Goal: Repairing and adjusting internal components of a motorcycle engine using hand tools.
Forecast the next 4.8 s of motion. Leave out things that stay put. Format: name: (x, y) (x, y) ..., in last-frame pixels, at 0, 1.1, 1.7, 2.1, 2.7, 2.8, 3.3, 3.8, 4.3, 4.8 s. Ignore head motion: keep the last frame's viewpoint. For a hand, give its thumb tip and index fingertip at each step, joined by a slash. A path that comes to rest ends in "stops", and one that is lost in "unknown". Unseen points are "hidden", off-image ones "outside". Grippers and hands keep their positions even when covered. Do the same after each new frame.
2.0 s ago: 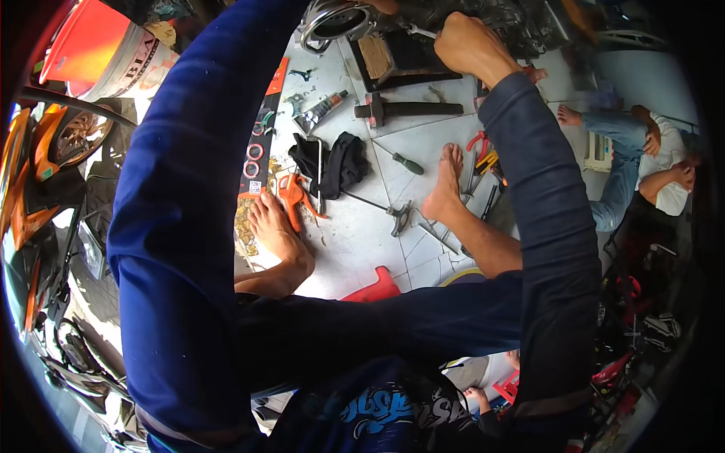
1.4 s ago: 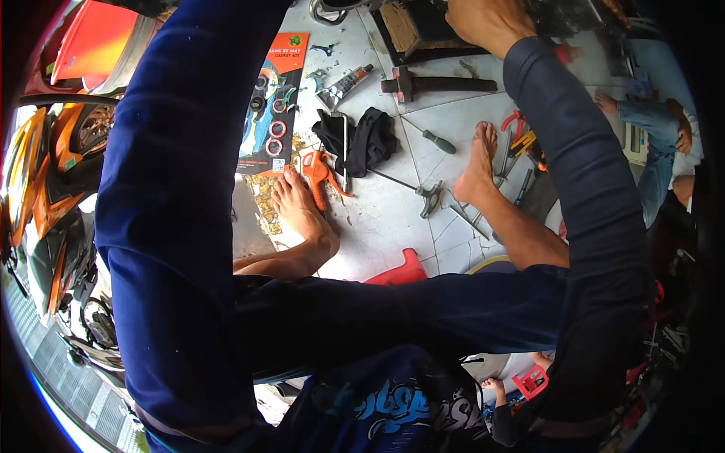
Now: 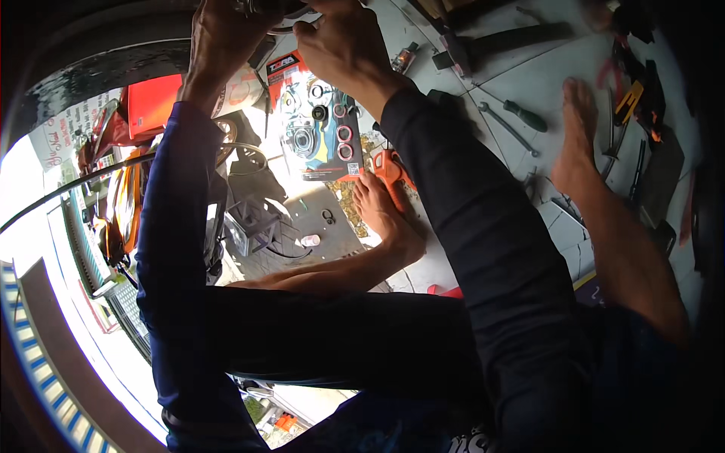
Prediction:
green-handled screwdriver: (513, 109) (436, 71) (343, 15) (344, 14) (308, 5) (308, 5) (304, 9) (304, 8) (301, 8) (327, 24)
right hand: (301, 28)/(308, 7) (451, 80)/(457, 67) (357, 31)/(363, 18) (359, 28)/(367, 18) (314, 31)/(327, 30) (314, 24)/(327, 32) (308, 21)/(309, 44) (311, 23)/(312, 42) (307, 21)/(304, 51) (328, 34)/(342, 60)

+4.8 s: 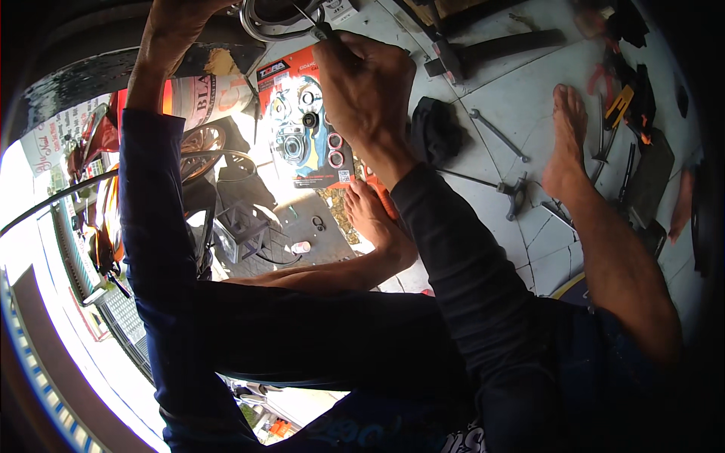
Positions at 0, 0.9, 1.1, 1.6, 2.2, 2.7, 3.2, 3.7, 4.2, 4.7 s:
green-handled screwdriver: (324, 32) (325, 17) (327, 18) (335, 14) (336, 16) (323, 29) (318, 24) (351, 23) (332, 26) (343, 36)
left hand: outside outside outside (276, 17)/outside (267, 9)/outside (266, 7)/outside (262, 6)/outside (268, 7)/outside (279, 11)/outside (274, 8)/outside
right hand: (325, 43)/(338, 69) (330, 29)/(346, 56) (337, 22)/(351, 51) (341, 23)/(356, 50) (334, 24)/(354, 44) (310, 48)/(332, 62) (309, 36)/(329, 69) (359, 38)/(371, 67) (343, 37)/(355, 63) (348, 46)/(361, 70)

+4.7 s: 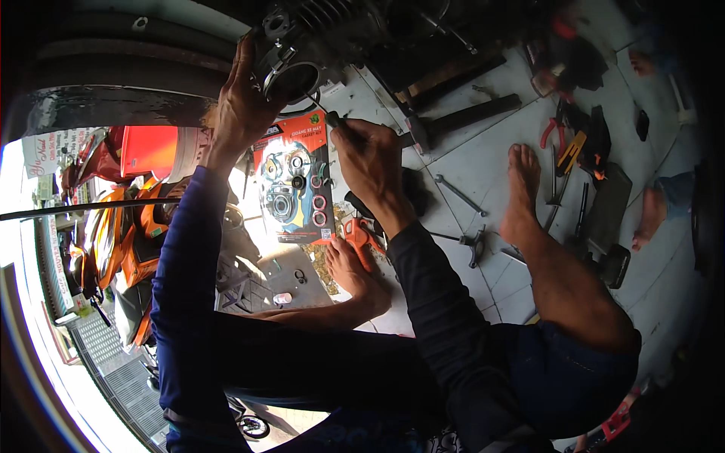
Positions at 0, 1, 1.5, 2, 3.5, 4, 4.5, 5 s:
green-handled screwdriver: (334, 120) (408, 199) (406, 191) (410, 197) (406, 195) (407, 202) (406, 202) (381, 152)
left hand: (282, 86)/(249, 32) (285, 89)/(250, 34) (296, 92)/(232, 36) (262, 53)/(262, 48) (307, 85)/(310, 82) (300, 87)/(306, 82) (252, 87)/(252, 71) (248, 119)/(222, 44)
right hand: (338, 129)/(346, 148) (407, 189)/(418, 190) (399, 184)/(411, 186) (405, 174)/(411, 176) (405, 172)/(408, 177) (411, 170)/(414, 174) (410, 196)/(425, 192) (380, 169)/(392, 172)

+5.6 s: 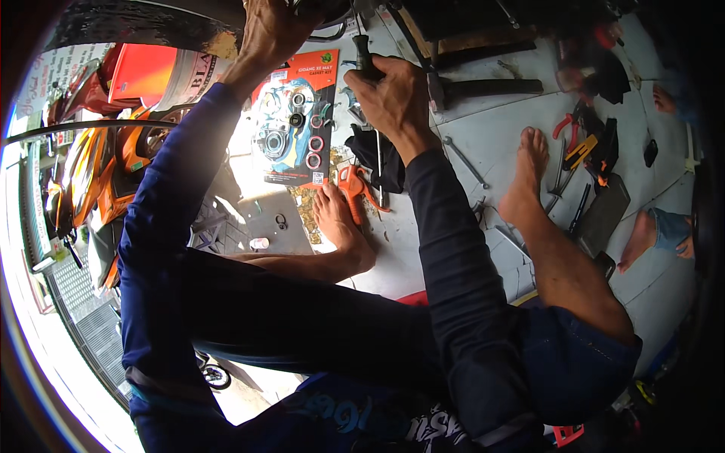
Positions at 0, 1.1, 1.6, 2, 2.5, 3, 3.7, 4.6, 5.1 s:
green-handled screwdriver: (361, 48) (362, 51) (361, 49) (365, 44) (369, 43) stops
left hand: (315, 4)/outside (319, 0)/outside outside outside (333, 9)/outside (332, 10)/outside (313, 11)/outside (330, 16)/outside (315, 15)/outside
right hand: (352, 73)/(368, 79) (354, 76)/(374, 74) (359, 73)/(375, 74) (355, 47)/(362, 57) (359, 45)/(367, 52) (369, 60)/(366, 42) (365, 43)/(371, 71) stops

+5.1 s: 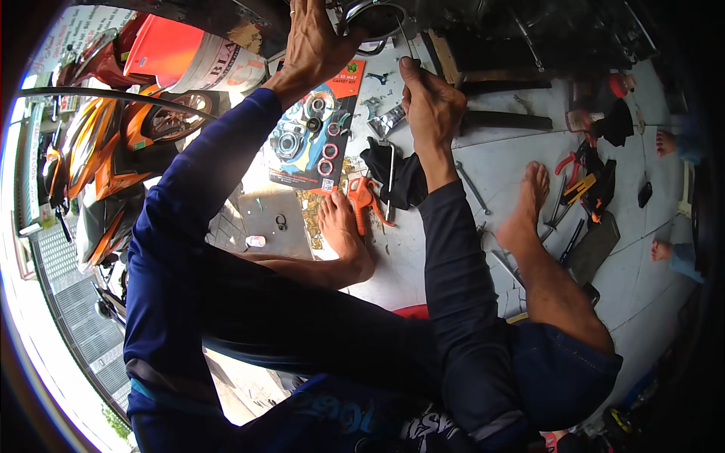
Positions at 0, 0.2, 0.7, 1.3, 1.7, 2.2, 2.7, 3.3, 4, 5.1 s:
green-handled screwdriver: (415, 63) (413, 66) (413, 66) (413, 61) (409, 65) (407, 72) (418, 116) (452, 202) stops
round metal cam sprocket: (375, 20) (375, 20) (375, 20) (375, 20) (376, 21) (376, 22) (387, 91) (416, 171) (416, 177) (416, 177)
left hand: (359, 27)/outside (353, 25)/outside (389, 18)/outside (371, 21)/(389, 1) (373, 29)/(380, 4) (394, 20)/(396, 12) (372, 102)/(377, 93) (404, 176)/(394, 180) (382, 26)/(402, 47) (365, 19)/(368, 13)
right hand: (404, 62)/(404, 90) (404, 64)/(404, 89) (402, 64)/(402, 81) (405, 60)/(404, 79) (398, 69)/(402, 83) (395, 76)/(397, 85) (414, 119)/(417, 135) (467, 204)/(470, 201) (458, 217)/(460, 217) (451, 218)/(455, 217)

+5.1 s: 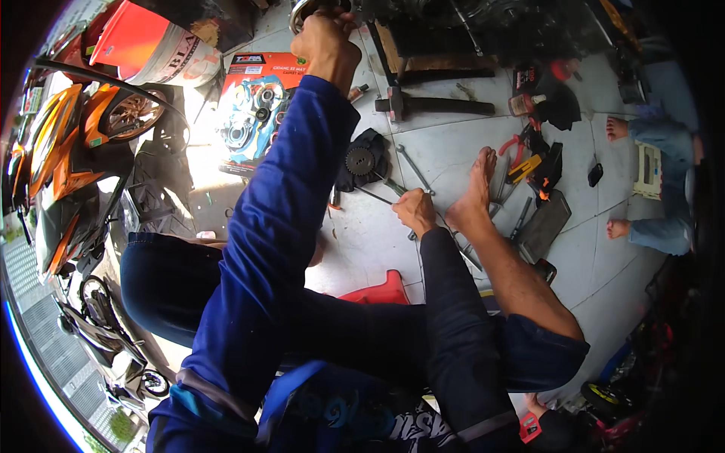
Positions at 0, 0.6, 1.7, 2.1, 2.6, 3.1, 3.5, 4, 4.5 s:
left hand: (318, 11)/(321, 6) (317, 8)/(318, 5) (295, 13)/(300, 7) (295, 12)/(299, 6) (311, 11)/(318, 3) (319, 32)/(322, 34) (296, 62)/(301, 64) outside (275, 84)/(280, 71)
right hand: (397, 203)/(401, 202) (443, 156)/(444, 161) (556, 191)/(556, 194) (532, 188)/(532, 190) (467, 148)/(468, 148) (425, 173)/(427, 174) (432, 170)/(434, 166) (428, 175)/(431, 171) (509, 166)/(508, 162)

